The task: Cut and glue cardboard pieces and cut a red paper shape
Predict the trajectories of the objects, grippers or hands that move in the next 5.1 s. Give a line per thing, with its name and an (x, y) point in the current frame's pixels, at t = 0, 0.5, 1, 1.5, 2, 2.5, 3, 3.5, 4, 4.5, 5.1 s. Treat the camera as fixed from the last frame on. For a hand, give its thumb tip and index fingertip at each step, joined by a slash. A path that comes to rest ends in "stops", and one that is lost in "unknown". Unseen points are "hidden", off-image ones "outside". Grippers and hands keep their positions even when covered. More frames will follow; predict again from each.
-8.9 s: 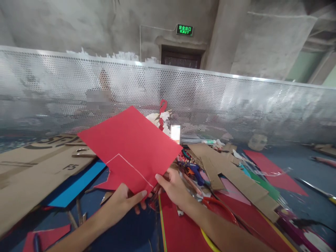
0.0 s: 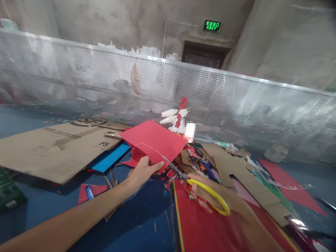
scissors with yellow and red handles: (193, 183) (194, 183) (196, 184) (196, 183) (195, 182) (194, 182) (195, 181) (198, 183) (201, 183) stops
left hand: (167, 162)/(164, 165) (167, 162)/(164, 164) (161, 158)/(159, 155) (163, 159)/(161, 161) (163, 159)/(160, 163) (164, 159)/(160, 163) (164, 160)/(160, 164) (160, 161)/(160, 170) (162, 162)/(158, 175) (164, 164)/(160, 176) (163, 165)/(160, 177)
right hand: (190, 186)/(185, 183) (194, 188)/(187, 184) (194, 186)/(189, 181) (192, 185)/(187, 180) (192, 184)/(184, 184) (192, 184)/(184, 184) (194, 186)/(185, 184) (196, 192)/(190, 185) (198, 189)/(190, 183) (199, 192)/(189, 182) (196, 190)/(191, 189)

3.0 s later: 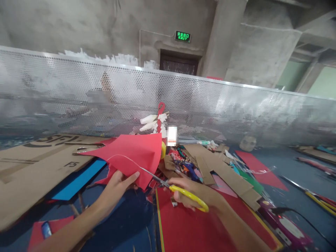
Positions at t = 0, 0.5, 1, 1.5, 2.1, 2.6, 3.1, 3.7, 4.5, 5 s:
red paper sheet with white outline: (132, 154) (128, 153) (125, 155) (128, 154) (131, 154) (130, 154) (129, 156) (130, 159) (125, 153) (125, 152)
scissors with yellow and red handles: (174, 188) (179, 189) (182, 189) (182, 192) (181, 191) (180, 191) (177, 191) (180, 190) stops
left hand: (141, 173)/(139, 177) (138, 174)/(140, 184) (139, 175)/(137, 190) stops
right hand: (172, 195)/(166, 194) (176, 201)/(171, 193) (178, 196)/(172, 191) (180, 199)/(172, 190) (176, 198)/(172, 198) (176, 201)/(170, 194) (174, 200)/(170, 196) (176, 201)/(172, 193) unknown

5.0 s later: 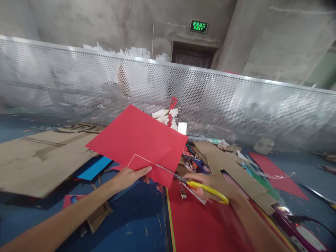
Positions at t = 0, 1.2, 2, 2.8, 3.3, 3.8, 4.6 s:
red paper sheet with white outline: (139, 142) (141, 143) (144, 146) (146, 149) (149, 150) stops

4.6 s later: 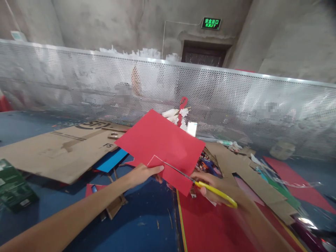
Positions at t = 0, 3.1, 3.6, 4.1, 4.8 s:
red paper sheet with white outline: (161, 147) (159, 157) (159, 157) (163, 158) (162, 159)
left hand: (165, 167)/(162, 178) (164, 169)/(162, 178) (165, 170)/(162, 180) (164, 164)/(164, 171) (165, 163)/(165, 173)

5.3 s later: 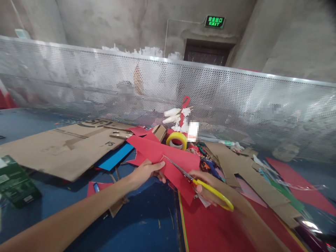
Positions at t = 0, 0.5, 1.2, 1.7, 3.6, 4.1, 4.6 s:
red paper sheet with white outline: (164, 158) (164, 158) (160, 149) (166, 148) hidden (150, 150) (146, 147)
scissors with yellow and red handles: (198, 182) (198, 182) (205, 167) (208, 164) (210, 160) hidden hidden
left hand: (167, 163)/(167, 173) (168, 163)/(167, 171) (160, 154)/(161, 169) (166, 160)/(167, 173) unknown
right hand: (195, 188)/(188, 186) (193, 188)/(188, 186) (195, 171)/(196, 164) (198, 162)/(200, 160) (200, 158)/(204, 155) unknown

